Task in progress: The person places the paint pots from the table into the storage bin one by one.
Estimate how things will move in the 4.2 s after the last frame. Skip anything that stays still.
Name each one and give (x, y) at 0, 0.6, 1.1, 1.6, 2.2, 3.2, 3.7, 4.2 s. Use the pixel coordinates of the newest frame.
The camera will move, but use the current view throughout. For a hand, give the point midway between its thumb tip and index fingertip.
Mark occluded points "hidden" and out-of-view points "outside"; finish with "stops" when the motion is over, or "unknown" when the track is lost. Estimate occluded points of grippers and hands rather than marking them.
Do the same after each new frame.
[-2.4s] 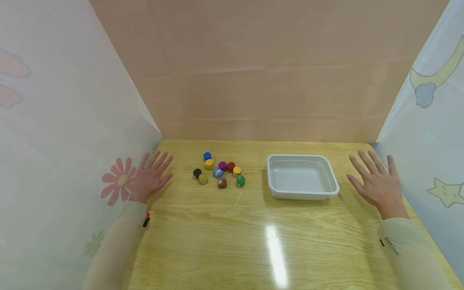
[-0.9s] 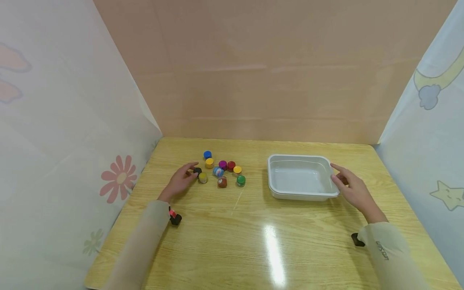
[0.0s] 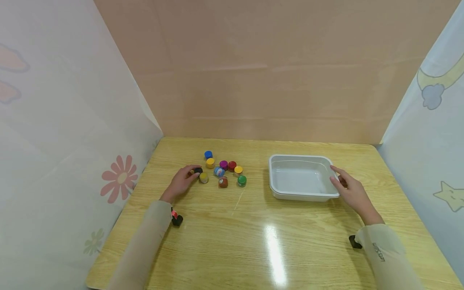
black paint pot: (198, 172) (198, 172) (198, 171) (195, 167) (205, 161) (229, 159) (242, 158) (263, 160)
white plastic storage bin: (303, 177) (303, 177) (303, 177) (303, 177) (303, 178) (296, 177) (291, 176) (286, 177)
left hand: (202, 171) (202, 171) (201, 173) (200, 168) (210, 161) (235, 159) (248, 157) (271, 160)
right hand: (338, 173) (338, 173) (338, 173) (338, 173) (338, 173) (330, 172) (324, 172) (320, 171)

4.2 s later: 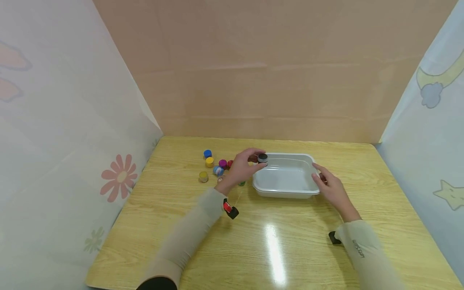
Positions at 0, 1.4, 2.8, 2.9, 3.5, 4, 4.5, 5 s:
black paint pot: (262, 159) (297, 163) (293, 170) stops
left hand: (270, 159) (306, 166) (301, 171) (302, 170) (297, 163) (236, 158) (204, 175) (206, 176)

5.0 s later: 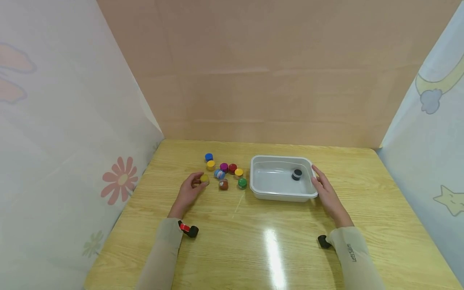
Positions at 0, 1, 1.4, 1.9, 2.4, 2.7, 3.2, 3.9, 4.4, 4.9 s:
mustard yellow paint pot: (204, 180) (206, 181) (205, 181) (206, 181) (216, 173) (230, 167) (248, 164) (279, 163) (294, 165) (301, 171)
left hand: (207, 179) (209, 180) (209, 180) (209, 180) (218, 172) (234, 166) (253, 164) (286, 163) (301, 165) (309, 172)

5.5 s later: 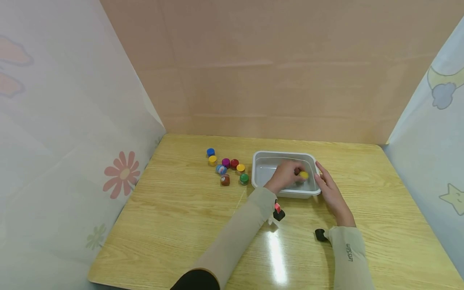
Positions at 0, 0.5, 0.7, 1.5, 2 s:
left hand: (311, 177) (311, 178) (310, 178) (265, 154) (234, 170)

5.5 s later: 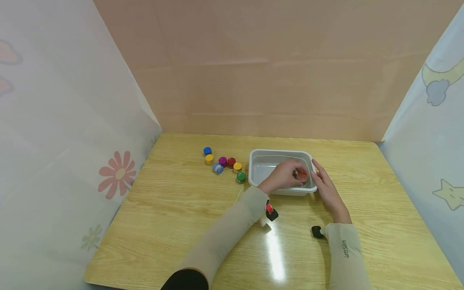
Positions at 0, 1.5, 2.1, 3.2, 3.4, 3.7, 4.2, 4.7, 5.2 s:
green paint pot: (241, 177) (241, 177) (241, 177) (240, 180) (239, 184) (237, 181) (235, 174) (252, 167) (271, 165)
left hand: (311, 181) (312, 186) (290, 164) (249, 183) (248, 188) (246, 186) (245, 176) (262, 169) (282, 168)

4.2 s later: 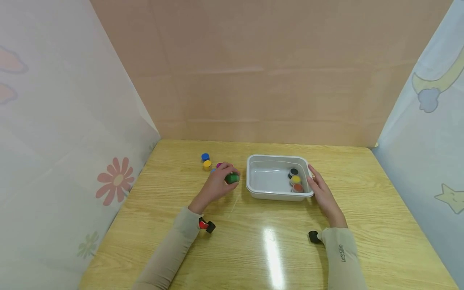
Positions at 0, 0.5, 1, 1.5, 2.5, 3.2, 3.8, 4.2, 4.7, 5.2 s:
green paint pot: (232, 179) (249, 172) (268, 170) (281, 168) (284, 169) stops
left hand: (242, 181) (258, 173) (278, 172) (290, 170) (292, 170) (290, 174) (290, 173) (291, 173) (286, 166) (250, 163)

